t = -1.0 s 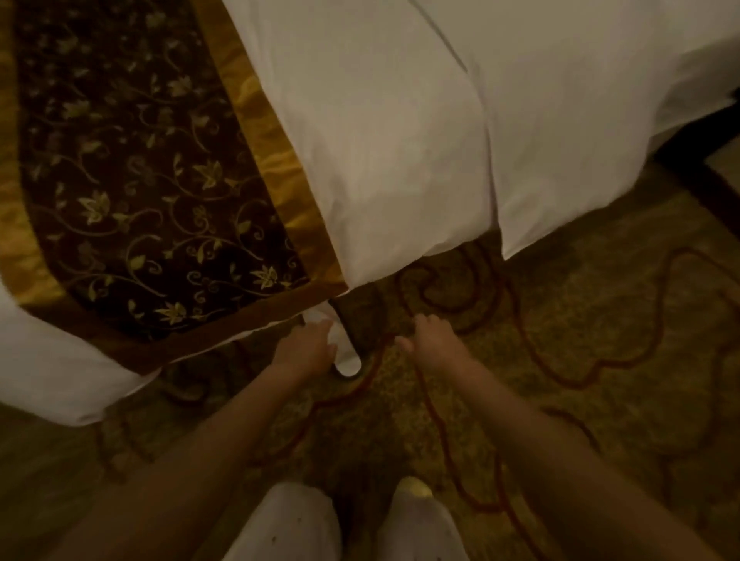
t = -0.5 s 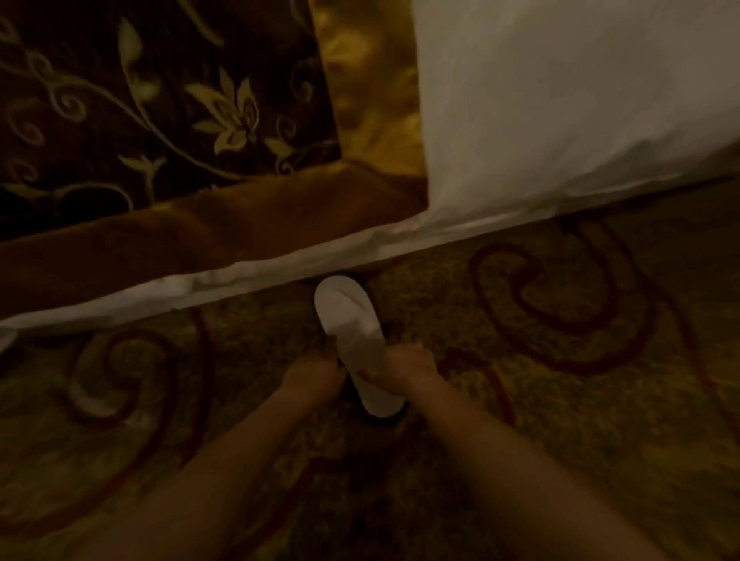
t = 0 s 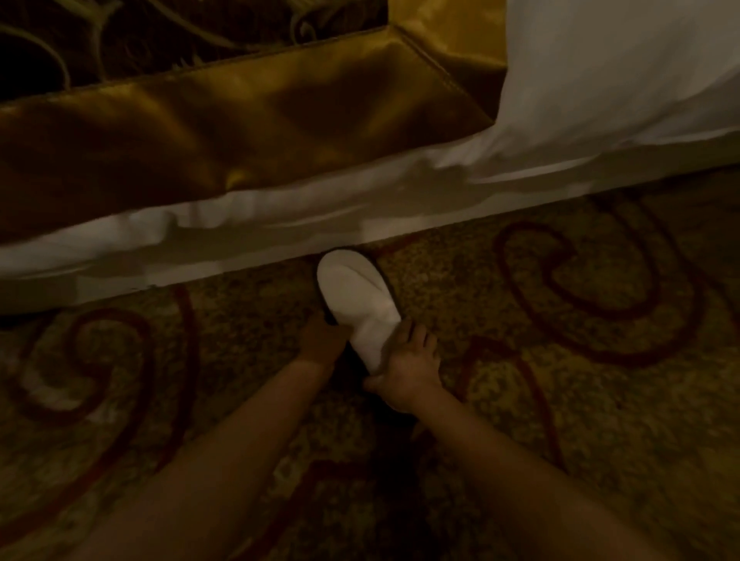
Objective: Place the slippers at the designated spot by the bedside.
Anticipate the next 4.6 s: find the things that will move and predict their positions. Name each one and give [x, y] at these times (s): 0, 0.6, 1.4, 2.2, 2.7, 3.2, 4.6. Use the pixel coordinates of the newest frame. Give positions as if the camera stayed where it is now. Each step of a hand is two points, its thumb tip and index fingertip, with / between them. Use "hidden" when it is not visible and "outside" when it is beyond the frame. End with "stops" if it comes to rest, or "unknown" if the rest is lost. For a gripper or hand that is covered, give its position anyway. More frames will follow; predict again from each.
white slipper with dark trim: [368, 326] [401, 322] [424, 345] [420, 339] [426, 346] [428, 355] [458, 350]
white slipper with dark trim: hidden [358, 349] [314, 327] [314, 371] [318, 370] [317, 368] [323, 373]
left hand: [347, 325]/[327, 314] [340, 320]/[320, 316] [315, 309]/[310, 314] [321, 339]/[299, 328] [317, 337]/[254, 323] [315, 333]/[263, 304] [345, 348]/[307, 322]
right hand: [361, 382]/[411, 313] [384, 367]/[440, 312] [352, 364]/[348, 354] [408, 345]/[444, 307] [405, 349]/[462, 314] [422, 346]/[407, 294] [425, 360]/[472, 309]

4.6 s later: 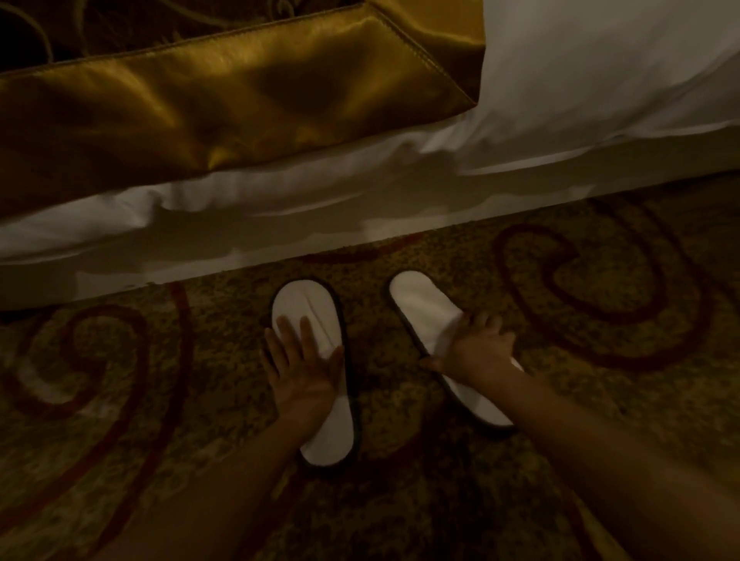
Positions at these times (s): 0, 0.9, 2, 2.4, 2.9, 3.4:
white slipper with dark trim: [453, 349] [441, 354] [432, 347] [426, 345] [416, 335] [415, 336]
white slipper with dark trim: [316, 371] [291, 379] [337, 379] [340, 377] [330, 360] [326, 359]
left hand: [339, 347]/[302, 320] [327, 418]/[329, 326] [321, 378]/[289, 351] [315, 379]/[284, 350] [319, 355]/[281, 329] [308, 354]/[274, 321]
right hand: [421, 360]/[470, 310] [358, 331]/[356, 273] [413, 369]/[452, 317] [400, 374]/[437, 312] [394, 363]/[429, 304] [390, 360]/[425, 303]

